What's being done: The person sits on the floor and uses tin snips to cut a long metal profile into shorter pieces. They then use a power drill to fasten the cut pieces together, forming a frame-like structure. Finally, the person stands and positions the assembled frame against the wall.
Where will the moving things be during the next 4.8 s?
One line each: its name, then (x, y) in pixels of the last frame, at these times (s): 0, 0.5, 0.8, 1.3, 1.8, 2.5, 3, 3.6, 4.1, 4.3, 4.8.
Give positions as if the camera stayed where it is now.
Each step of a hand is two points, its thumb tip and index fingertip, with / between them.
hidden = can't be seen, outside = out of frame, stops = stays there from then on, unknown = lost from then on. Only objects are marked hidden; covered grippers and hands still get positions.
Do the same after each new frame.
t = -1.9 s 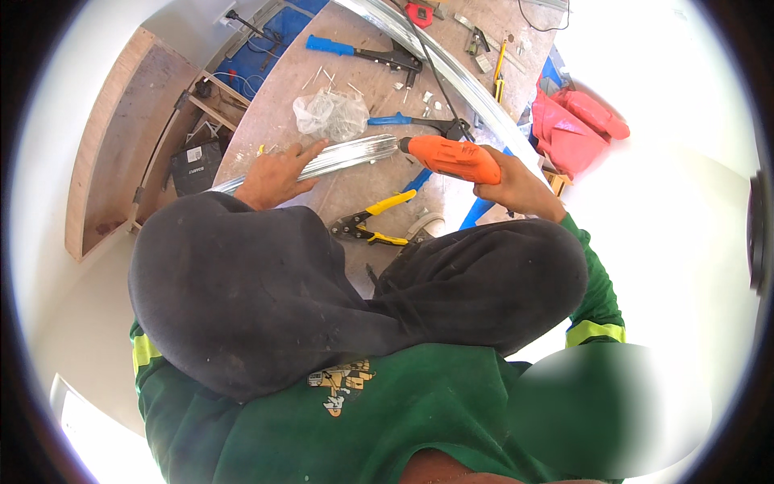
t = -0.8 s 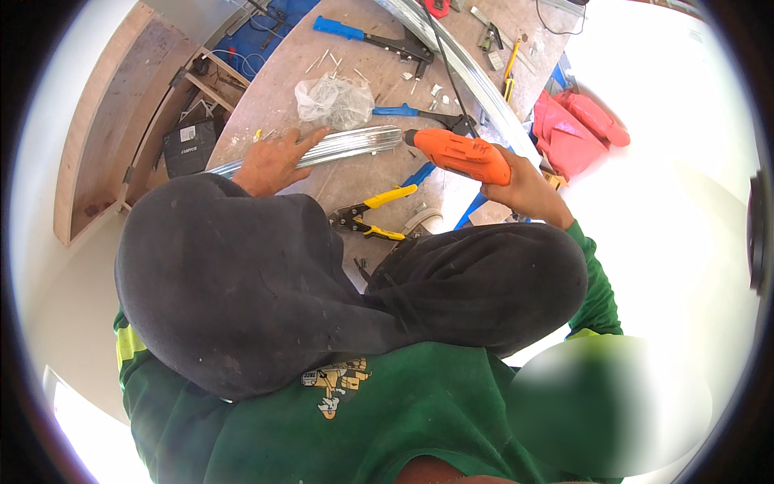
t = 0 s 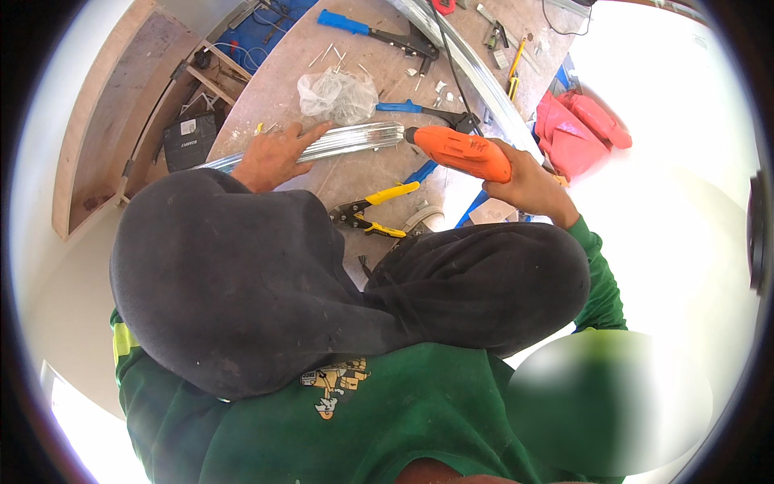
orange corded power drill: (463, 152) (460, 149) (458, 151) (451, 151) (536, 157) (528, 167) (522, 161) (479, 173) (476, 178) (474, 177) (470, 171)
short silver metal profile: (299, 146) (297, 148) (297, 149) (279, 152) (270, 108) (133, 148) (216, 123) (269, 146) (277, 150) stops
left hand: (310, 163)/(330, 123) (309, 163)/(329, 124) (308, 165)/(327, 124) (307, 163)/(327, 124) (272, 130)/(260, 83) (68, 124)/(81, 113) (132, 135)/(145, 123) (217, 155)/(226, 174) (295, 169)/(301, 127) stops
right hand: (489, 185)/(479, 148) (487, 181)/(474, 145) (483, 186)/(471, 151) (477, 183)/(462, 146) (539, 202)/(538, 152) (515, 202)/(515, 153) (508, 198)/(506, 152) (485, 203)/(480, 166) stops

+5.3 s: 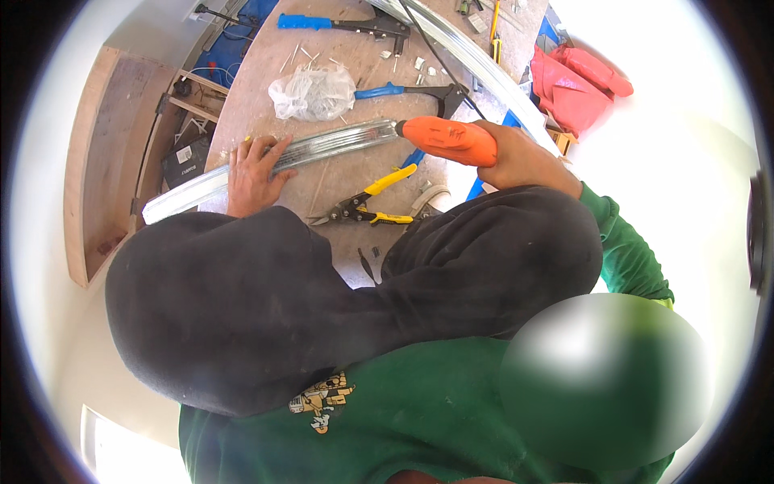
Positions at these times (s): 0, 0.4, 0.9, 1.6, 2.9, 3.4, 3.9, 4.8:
orange corded power drill: (450, 140) (443, 142) (527, 126) (439, 122) (432, 147) stops
short silver metal profile: (266, 161) (265, 161) (263, 165) (217, 38) outside outside outside outside
left hand: (291, 174)/(289, 136) (292, 172)/(291, 137) (282, 172)/(275, 144) (226, 74)/outside outside outside outside outside
right hand: (485, 168)/(467, 136) (478, 167)/(460, 137) (507, 166)/(504, 132) (424, 142)/(426, 103) outside outside outside unknown

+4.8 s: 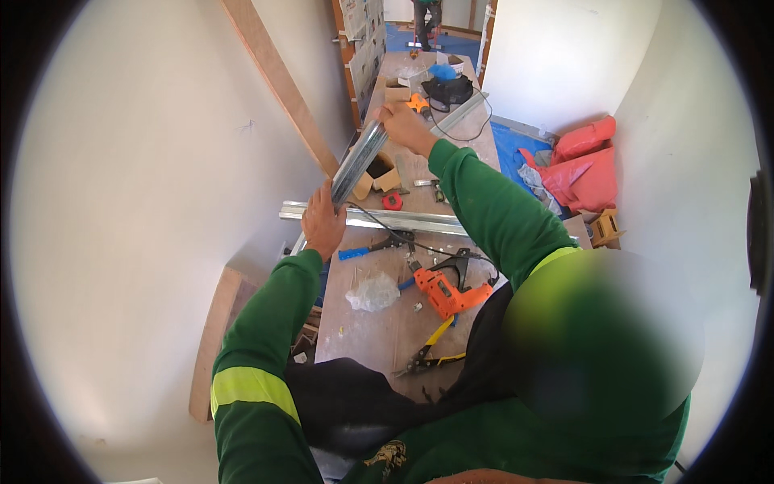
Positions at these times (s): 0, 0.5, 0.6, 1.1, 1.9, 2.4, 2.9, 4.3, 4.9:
short silver metal profile: (335, 197) (336, 204) (341, 211) (344, 214) (352, 215) (341, 246) (345, 243) (343, 247) (338, 248)
left hand: (343, 207)/(329, 179) (343, 214)/(332, 191) (347, 221)/(336, 198) (358, 219)/(349, 193) (363, 216)/(352, 185) (344, 263)/(336, 251) stops
right hand: (374, 109)/(378, 120) (393, 109)/(394, 123) (406, 117)/(407, 132) (419, 167)/(433, 173) (411, 180)/(423, 178) (419, 197)/(431, 194) (419, 198)/(431, 195) (414, 205)/(422, 195) (413, 203)/(420, 193)

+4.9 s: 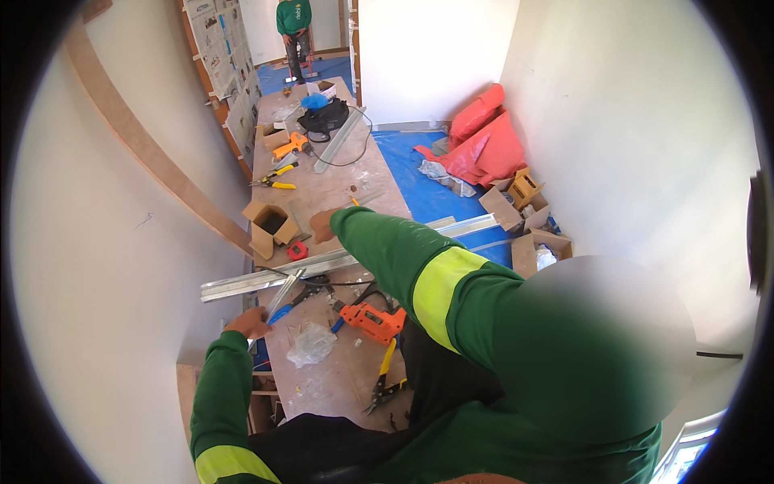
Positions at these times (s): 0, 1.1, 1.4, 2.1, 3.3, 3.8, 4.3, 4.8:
short silver metal profile: (265, 313) (267, 314) (265, 315) (269, 315) (248, 327) (246, 331) (244, 331) (240, 309)
left hand: (272, 329)/(264, 319) (272, 330)/(265, 320) (270, 330)/(265, 321) (274, 329)/(269, 320) (285, 316)/(264, 306) (287, 324)/(263, 312) (283, 325)/(263, 308) (279, 297)/(267, 270)
right hand: (317, 245)/(322, 232) (316, 242)/(324, 229) (318, 241)/(322, 227) (318, 245)/(327, 234) (324, 241)/(333, 233) (323, 243)/(332, 233) (320, 242)/(325, 229) (234, 293)/(240, 281)

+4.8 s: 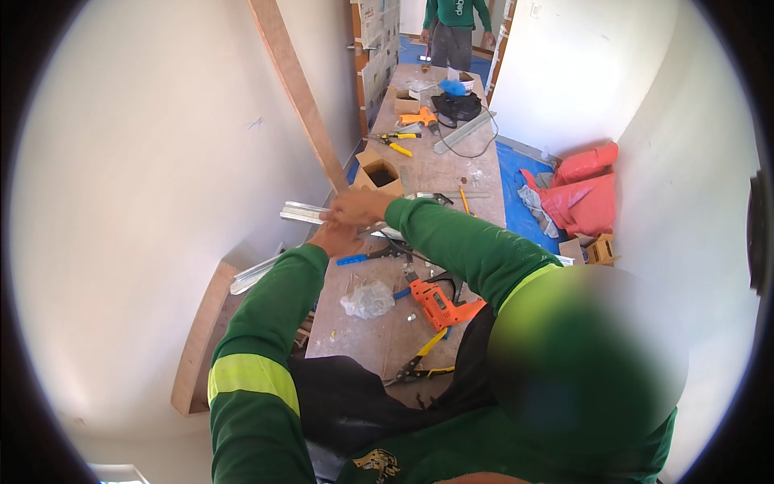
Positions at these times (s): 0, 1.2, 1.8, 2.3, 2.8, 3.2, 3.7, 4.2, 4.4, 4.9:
short silver metal profile: (317, 238) (332, 254) stops
left hand: (360, 244)/(359, 216) (335, 266)/(338, 241) (333, 265)/(336, 238) (331, 265)/(334, 238) stops
right hand: (326, 221)/(333, 213) (402, 220)/(412, 215) (419, 221)/(430, 217) (413, 223)/(422, 219) (418, 226)/(428, 220) (415, 226)/(423, 219) stops

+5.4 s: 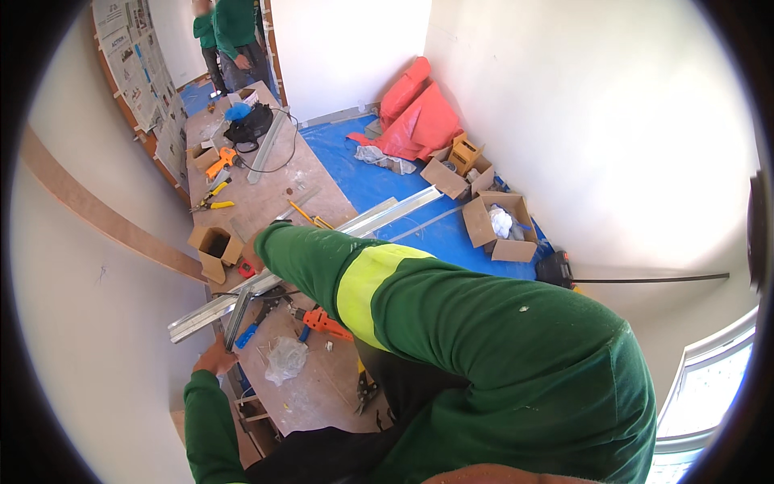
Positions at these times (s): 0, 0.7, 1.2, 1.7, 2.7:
short silver metal profile: (227, 345) (228, 348) (214, 371) stops
left hand: (238, 358)/(221, 334) (240, 358)/(224, 336) (254, 352)/(243, 340) (256, 359)/(242, 340) (253, 367)/(242, 342)

